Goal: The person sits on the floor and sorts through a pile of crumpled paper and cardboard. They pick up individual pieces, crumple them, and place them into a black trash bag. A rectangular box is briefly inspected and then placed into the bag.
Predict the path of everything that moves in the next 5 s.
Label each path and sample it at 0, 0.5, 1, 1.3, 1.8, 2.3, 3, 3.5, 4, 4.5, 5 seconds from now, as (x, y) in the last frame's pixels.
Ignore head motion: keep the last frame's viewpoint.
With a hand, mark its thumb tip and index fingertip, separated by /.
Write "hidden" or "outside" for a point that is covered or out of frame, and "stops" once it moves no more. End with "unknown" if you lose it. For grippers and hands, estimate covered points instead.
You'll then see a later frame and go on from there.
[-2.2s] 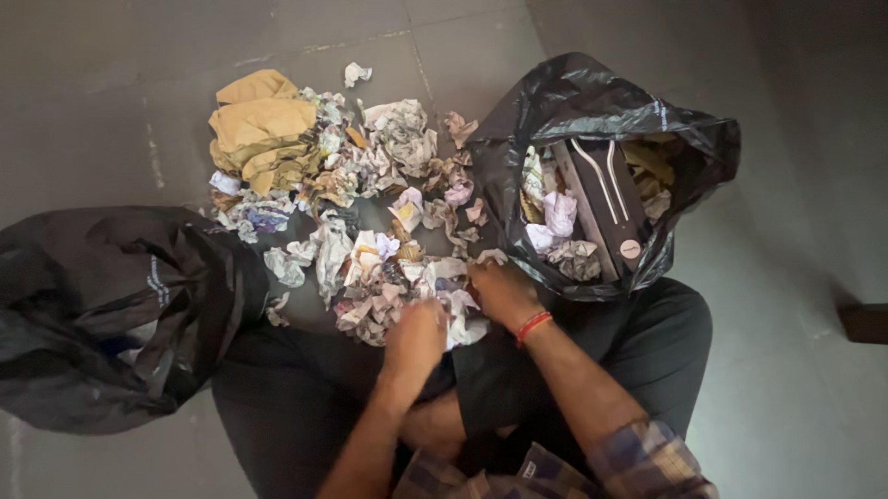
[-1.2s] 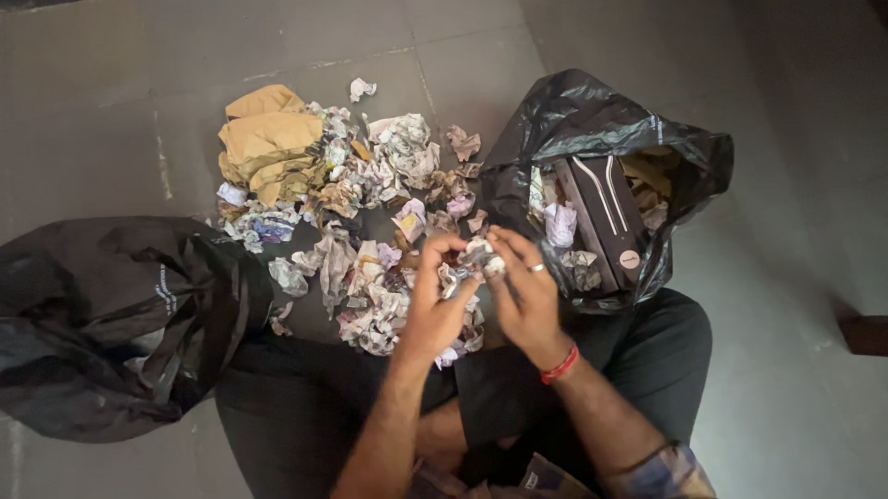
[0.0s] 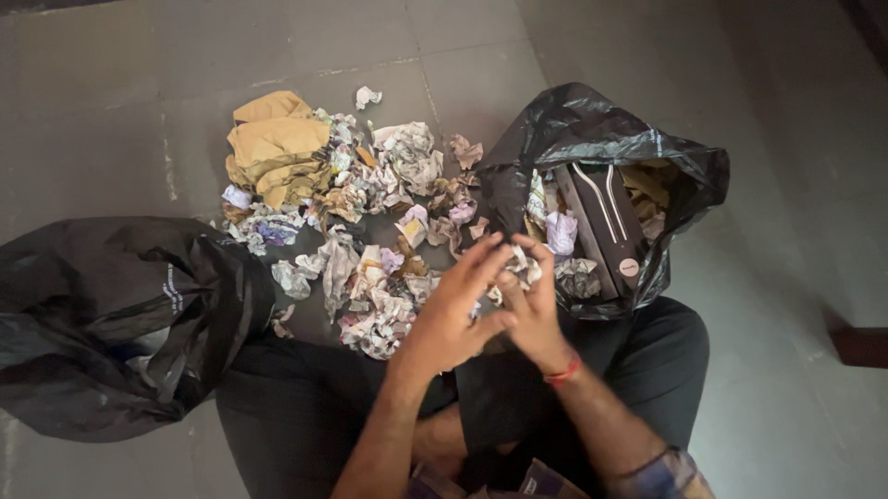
crumpled grey newspaper ball: (516, 268) (462, 286) (484, 292) (567, 211) (539, 199) (539, 199) (539, 199) (539, 199) (539, 199) hidden hidden
crumpled lilac-white paper ball: hidden hidden hidden (461, 304) (461, 304) (467, 293) (496, 264) (474, 273) (566, 222) (547, 207) (557, 209)
left hand: (516, 319)/(505, 251) (432, 268)/(451, 282) (434, 259)/(490, 242) (433, 250)/(426, 240) (447, 274)/(446, 271) (468, 301)/(466, 291) (481, 270)/(490, 254) (454, 262)/(460, 261) (496, 269)/(501, 256) (530, 292)/(523, 254) (427, 255)/(424, 241)
right hand: (500, 276)/(508, 243) (469, 308)/(458, 259) (492, 300)/(492, 278) (552, 216)/(575, 202) (550, 242)/(532, 210) (574, 228)/(570, 215) (501, 280)/(510, 260) (477, 307)/(477, 270) (555, 233)/(583, 219) (547, 241)/(539, 217) (570, 225)/(568, 211)

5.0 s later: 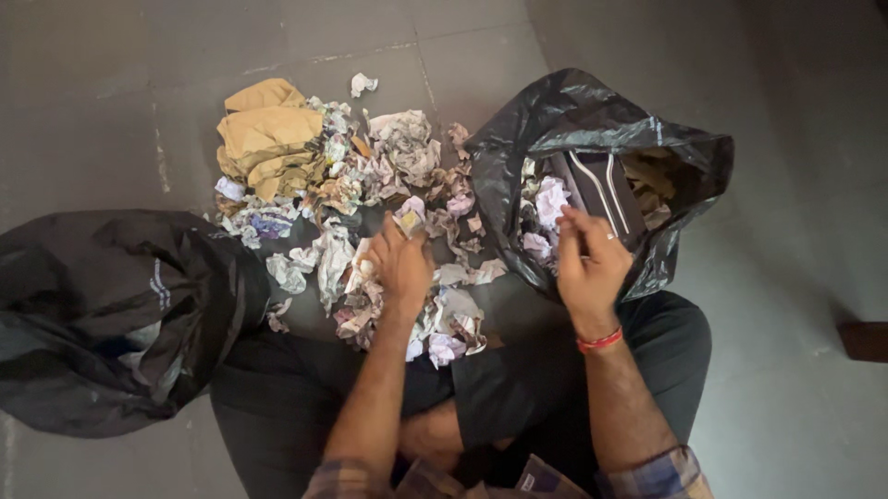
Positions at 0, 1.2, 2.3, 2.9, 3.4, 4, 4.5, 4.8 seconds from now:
crumpled paper with yellow patch: (409, 218) (490, 277) (562, 240) (557, 256) stops
crumpled white paper ball: hidden (419, 211) (419, 211) (426, 207) (492, 270) (505, 269) (660, 187) (641, 187)
left hand: (424, 250)/(422, 236) (493, 283)/(490, 263) (427, 236)/(412, 220) (423, 207)/(412, 200) (481, 259)/(484, 268) (483, 249)/(490, 245) (484, 252)/(490, 244) (429, 238)/(433, 234)
right hand: (569, 220)/(566, 206) (512, 273)/(508, 258) (555, 251)/(555, 233) (574, 236)/(582, 220) (509, 282)/(494, 258) (504, 289)/(505, 254) (650, 192)/(672, 176) (642, 199)/(645, 183)

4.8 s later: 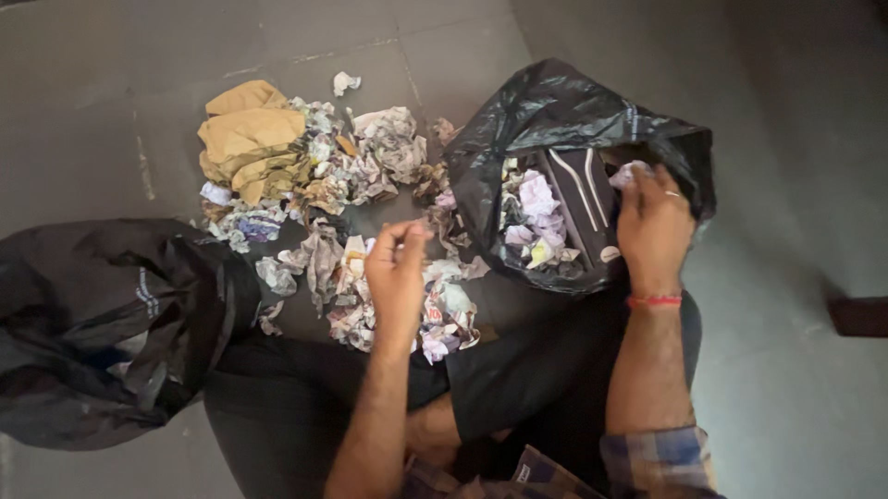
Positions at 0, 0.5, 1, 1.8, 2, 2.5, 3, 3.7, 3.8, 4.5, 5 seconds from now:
small crumpled white paper: (376, 251) (376, 251) (375, 243) (457, 256) (480, 266) (497, 269) (615, 159) (605, 162) stops
small brown cardboard scrap: hidden hidden hidden (401, 229) (401, 229) (401, 229) (401, 229) (401, 229) (400, 228) (466, 231) (478, 246)
left hand: (417, 234)/(421, 230) (376, 268)/(359, 247) (376, 254)/(358, 231) (440, 249)/(441, 239) (469, 253)/(478, 248) (474, 253)/(486, 254) (362, 230)/(369, 228) (391, 247)/(392, 230) (394, 242)/(395, 227) (434, 234)/(449, 232) (469, 253)/(466, 233)
right hand: (629, 186)/(631, 171) (491, 276)/(475, 268) (492, 270)/(477, 259) (478, 277)/(485, 243) (481, 276)/(479, 243) (503, 269)/(499, 244) (621, 167)/(629, 152) (618, 182)/(618, 168) (608, 187)/(607, 174) (504, 242)/(505, 214) (491, 251)/(496, 226)

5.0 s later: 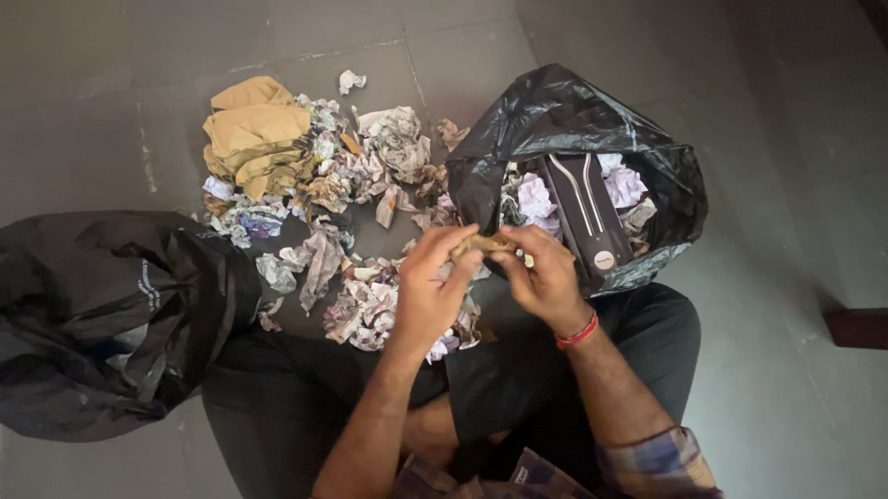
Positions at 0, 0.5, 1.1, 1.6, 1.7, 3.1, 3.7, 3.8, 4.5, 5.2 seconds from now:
small brown cardboard scrap: (484, 245) (484, 257) (627, 217) hidden hidden hidden hidden hidden hidden hidden
torn brown paper piece: hidden hidden hidden hidden hidden (471, 238) (475, 229) (478, 233) (496, 230) (503, 263)
left hand: (473, 253)/(469, 233) (462, 244)/(472, 234) (412, 233)/(421, 235) (380, 230)/(374, 226) (391, 245)/(377, 236) (444, 255)/(446, 241) (418, 250)/(421, 239) (407, 250)/(410, 237) (457, 249)/(461, 228) (483, 263)/(473, 234)
right hand: (494, 252)/(500, 227) (511, 256)/(496, 244) (623, 216)/(622, 208) (577, 216)/(580, 217) (520, 252)/(526, 256) (469, 276)/(464, 254) (498, 246)/(500, 231) (506, 243)/(515, 225) (524, 249)/(516, 250) (525, 261)/(504, 251)

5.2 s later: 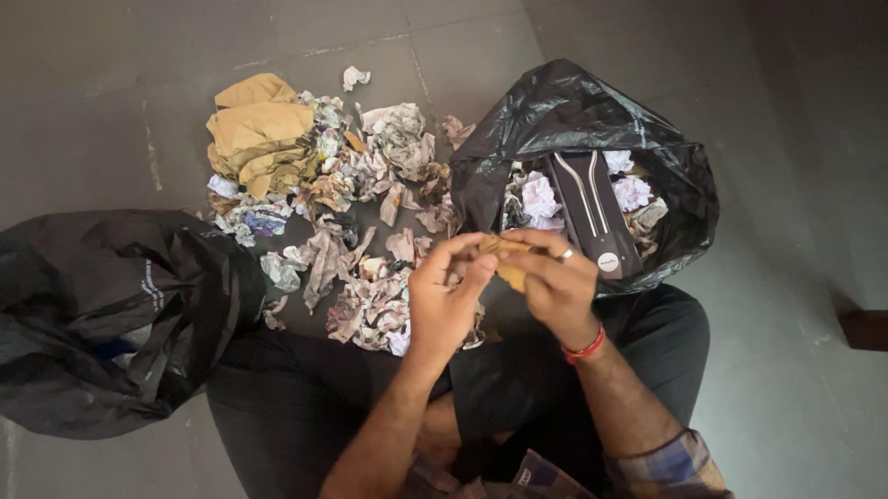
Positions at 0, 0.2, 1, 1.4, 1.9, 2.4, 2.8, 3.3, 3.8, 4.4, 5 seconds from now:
torn brown paper piece: (508, 261) (491, 247) (537, 151) (530, 171) stops
orange-brown cardboard strip: (354, 141) (354, 141) (354, 141) (354, 141) (354, 141) (354, 141) (368, 142) (386, 143) (495, 254) (480, 238) (597, 179)
left hand: (488, 261)/(478, 232) (474, 256)/(470, 236) (499, 263)/(486, 209) (418, 232)/(422, 220) (359, 241)/(323, 224) (374, 181)/(359, 172) (372, 148)/(364, 149) (372, 144)/(360, 135) (475, 263)/(477, 252) (463, 253)/(458, 235) (488, 251)/(486, 229)
right hand: (530, 259)/(509, 249) (513, 269)/(498, 246) (517, 190)/(519, 164) (538, 194)/(538, 176) (565, 205)/(567, 188) (565, 205)/(563, 191) (557, 207)/(555, 193) (551, 206)/(547, 192) (482, 264)/(490, 236) (498, 254)/(494, 249) (618, 195)/(624, 188)

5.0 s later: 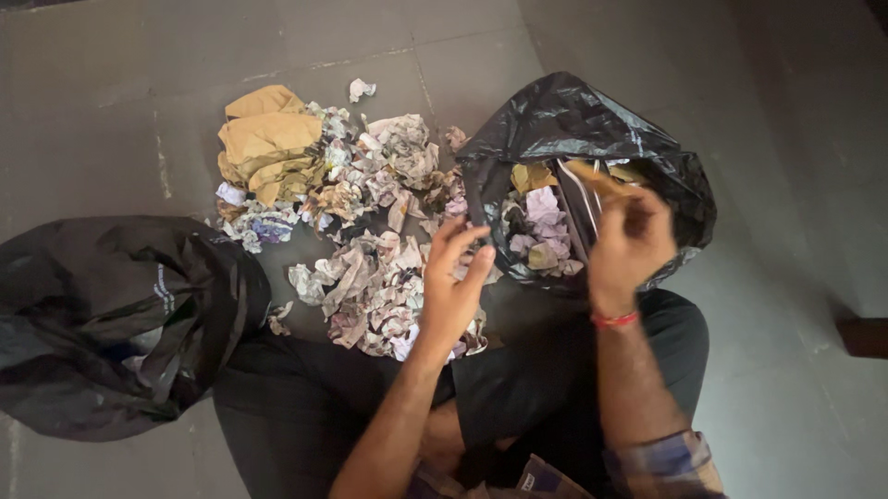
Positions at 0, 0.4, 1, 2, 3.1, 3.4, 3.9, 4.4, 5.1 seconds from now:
orange-brown cardboard strip: (597, 180) (644, 179) (631, 172) hidden hidden hidden hidden hidden hidden
crumpled pinkish newspaper piece: hidden hidden hidden hidden (399, 251) (406, 255) (402, 220) (453, 256) (458, 273)
left hand: (490, 249)/(489, 229) (497, 176)/(488, 158) (509, 182)/(493, 139) (480, 185)/(462, 139) (393, 278)/(368, 248) (399, 276)/(385, 244) (386, 245)/(385, 236) (421, 256)/(417, 245) (439, 259)/(445, 243)
right hand: (617, 197)/(623, 189) (659, 185)/(671, 177) (632, 176)/(627, 162) (635, 139)/(669, 75) (455, 292)/(451, 258) (458, 297)/(455, 275) (471, 262)/(473, 253) (452, 271)/(464, 227) (463, 274)/(458, 257)

